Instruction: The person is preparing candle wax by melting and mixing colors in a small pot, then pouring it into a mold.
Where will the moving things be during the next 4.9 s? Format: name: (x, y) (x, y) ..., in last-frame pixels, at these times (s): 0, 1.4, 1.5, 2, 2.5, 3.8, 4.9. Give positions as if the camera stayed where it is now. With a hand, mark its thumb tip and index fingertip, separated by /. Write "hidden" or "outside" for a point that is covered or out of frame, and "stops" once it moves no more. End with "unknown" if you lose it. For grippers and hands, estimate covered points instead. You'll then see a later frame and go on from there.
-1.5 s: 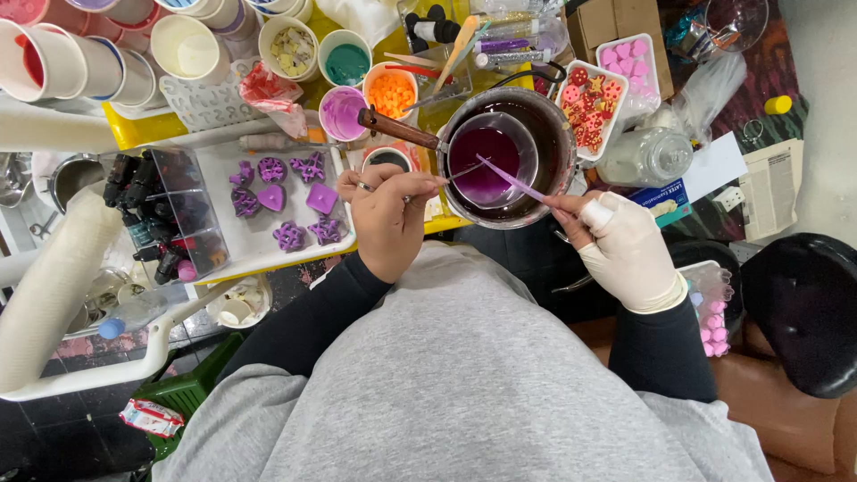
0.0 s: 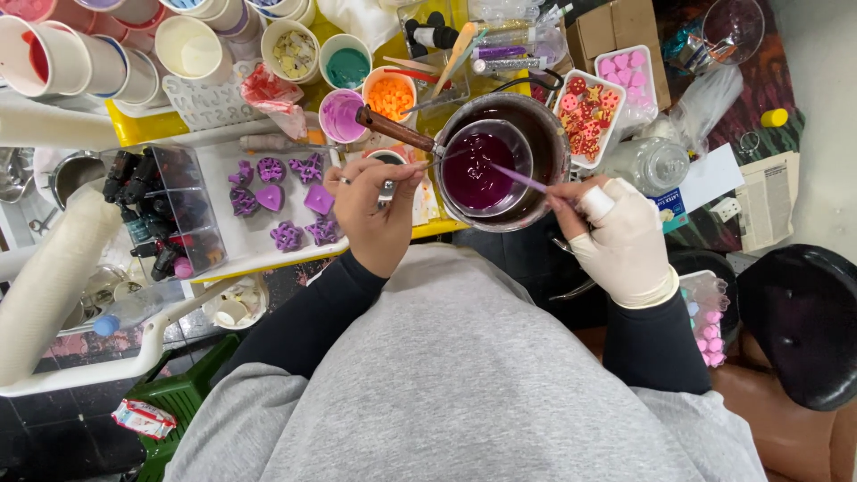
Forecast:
purple plastic pipette: (536, 185) (536, 175) (536, 174) (536, 174) (528, 172) (529, 172) (560, 168)
thin metal stirring spoon: (435, 161) (455, 150) (452, 150) (444, 146) (436, 135) stops
left hand: (421, 173)/(413, 172) (413, 127)/(391, 111) (410, 126)/(387, 104) (411, 123)/(381, 89) (384, 166)/(365, 136) (394, 227)/(364, 188) (388, 228)/(360, 188)
right hand: (552, 202)/(555, 196) (576, 184)/(573, 162) (581, 185)/(576, 160) (577, 182)/(575, 162) (563, 176)/(558, 162) (567, 179)/(559, 171) (596, 172)/(604, 156)

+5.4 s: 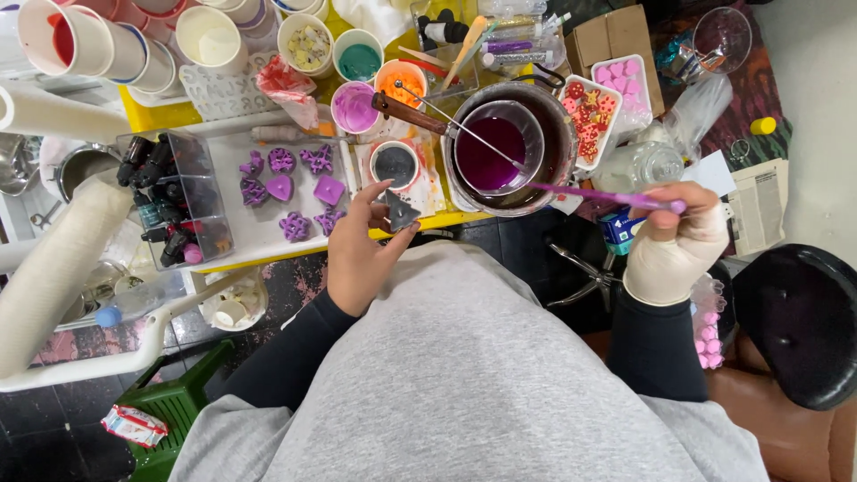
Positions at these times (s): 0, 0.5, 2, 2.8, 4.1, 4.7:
purple plastic pipette: (609, 197) (624, 178) (610, 165) (631, 178) (568, 203) (564, 203)
grey tree-shaped mold: (399, 212) (429, 208) (446, 201) (458, 202) (453, 209) (451, 207)
left hand: (416, 228)/(388, 181) (442, 229)/(422, 177) (452, 227)/(442, 167) (464, 231)/(464, 163) (457, 238)/(455, 167) (456, 236)/(454, 166)
right hand: (662, 219)/(657, 201) (692, 191)/(677, 178) (691, 166)/(668, 158) (753, 199)/(707, 182) (658, 228)/(636, 195) (649, 230)/(632, 195)

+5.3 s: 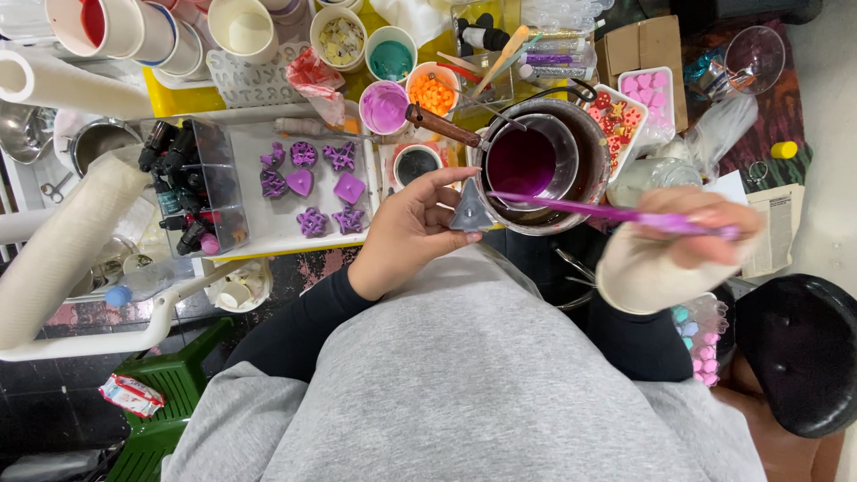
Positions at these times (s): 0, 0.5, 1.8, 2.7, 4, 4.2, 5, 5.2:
purple plastic pipette: (616, 214) (632, 183) (664, 192) (616, 218) (613, 221) (613, 221) (615, 225) (612, 213)
grey tree-shaped mold: (470, 209) (468, 204) (498, 194) (495, 208) (485, 204) stops
left hand: (473, 240)/(476, 169) (473, 234)/(469, 167) (500, 226)/(503, 158) (496, 240)/(501, 163) (489, 234)/(490, 160) (488, 233)/(489, 160) (487, 237)/(491, 160) (486, 241)/(494, 164)
right hand: (720, 263)/(699, 219) (704, 207)/(691, 192) (759, 232)/(747, 199) (715, 256)/(697, 224) (710, 257)/(697, 229) (719, 260)/(703, 229) (721, 270)/(700, 234) (722, 246)/(690, 215)

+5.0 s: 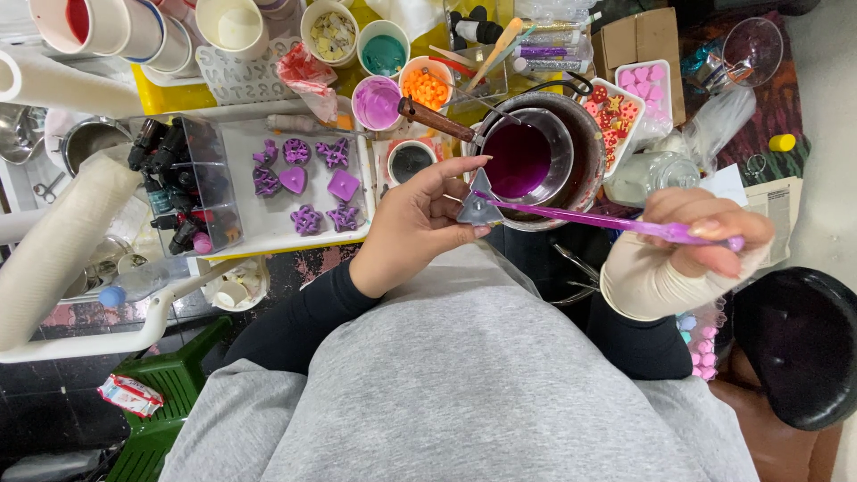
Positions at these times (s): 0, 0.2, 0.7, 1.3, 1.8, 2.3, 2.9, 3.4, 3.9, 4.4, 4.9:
purple plastic pipette: (613, 222) (610, 209) (592, 202) (589, 203) (599, 205) (612, 207) (595, 212) (582, 217) (585, 217) (598, 219) (622, 221)
grey tree-shaped mold: (479, 202) (480, 205) (479, 215) (477, 212) (474, 211) (473, 212) (470, 200) (474, 199) (468, 197) (461, 195) (461, 197)
left hand: (484, 235)/(487, 156) (483, 239)/(491, 160) (481, 245)/(493, 169) (482, 245)/(494, 168) (481, 244)/(491, 166) (479, 243)/(488, 167) (485, 227)/(473, 158) (488, 228)/(473, 160) (481, 229)/(470, 155) (475, 226)/(462, 154) (475, 229)/(463, 157)
right hand: (720, 268)/(700, 231) (722, 243)/(690, 212) (693, 211)/(657, 194) (683, 214)/(650, 196) (702, 221)/(670, 202) (720, 229)/(682, 208) (704, 243)/(670, 219) (682, 249)/(648, 222) (686, 249)/(655, 224) (704, 254)/(676, 224) (731, 260)/(703, 232)

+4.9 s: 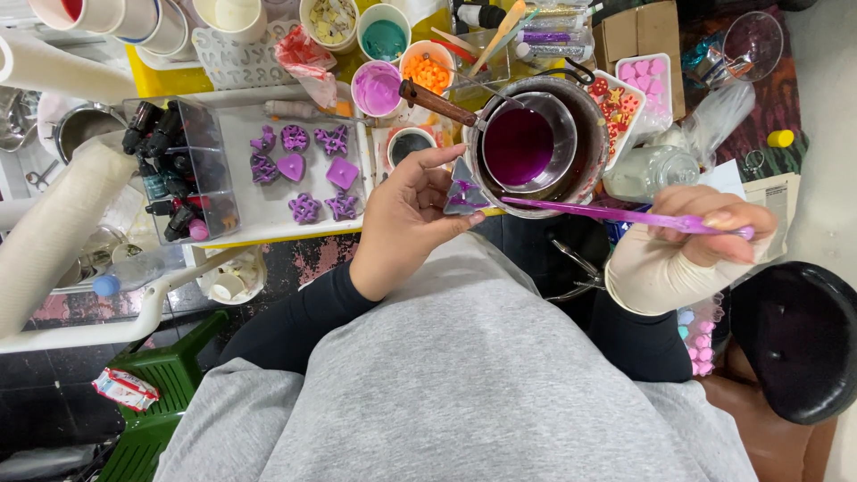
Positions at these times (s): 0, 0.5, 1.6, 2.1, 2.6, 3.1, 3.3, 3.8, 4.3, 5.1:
purple plastic pipette: (627, 216) (624, 202) (602, 208) (616, 203) (612, 206) (611, 207) (612, 207) (614, 211) (614, 208) (607, 209)
grey tree-shaped mold: (463, 191) (477, 202) (479, 218) (478, 219) (480, 220) (479, 215) (479, 215) (477, 214) (473, 206) (472, 206)
left hand: (478, 224)/(465, 150) (486, 236)/(489, 157) (483, 250)/(495, 174) (484, 250)/(495, 177) (486, 252)/(495, 178) (485, 250)/(494, 175) (486, 250)/(493, 175) (484, 250)/(491, 175) (483, 241)/(483, 169) (482, 243)/(483, 167)
right hand: (739, 256)/(710, 227) (745, 236)/(708, 211) (706, 234)/(669, 213) (720, 235)/(690, 208) (715, 242)/(694, 208) (706, 245)/(688, 213) (706, 246)/(688, 211) (713, 251)/(694, 220) (725, 253)/(697, 223) (707, 248)/(677, 220)

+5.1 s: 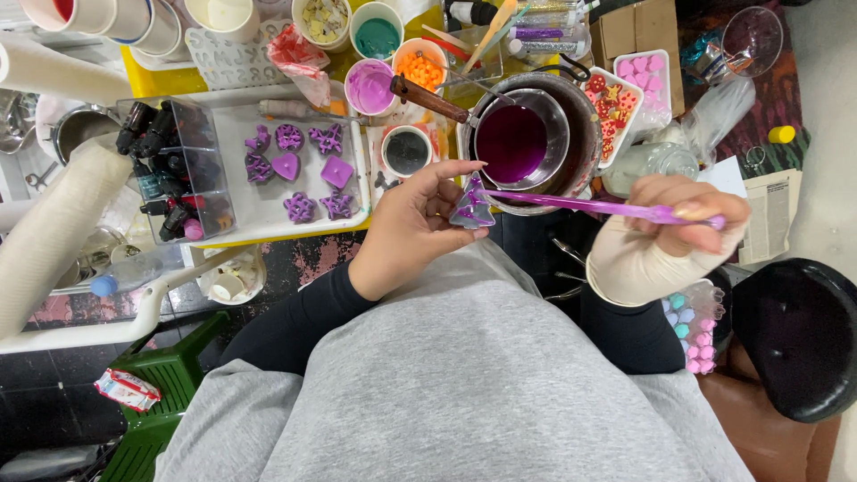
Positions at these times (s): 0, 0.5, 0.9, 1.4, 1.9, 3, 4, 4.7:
purple plastic pipette: (607, 208) (617, 221) (597, 214) (612, 226) (601, 221) stops
left hand: (482, 242)/(482, 166) (481, 230)/(477, 157) (482, 228)/(475, 157) stops
right hand: (707, 246)/(677, 219) (730, 265)/(699, 235) (698, 252)/(671, 228) (724, 267)/(685, 240) (700, 261)/(681, 231) (692, 263)/(675, 233) (692, 264)/(673, 231) (693, 270)/(676, 236)

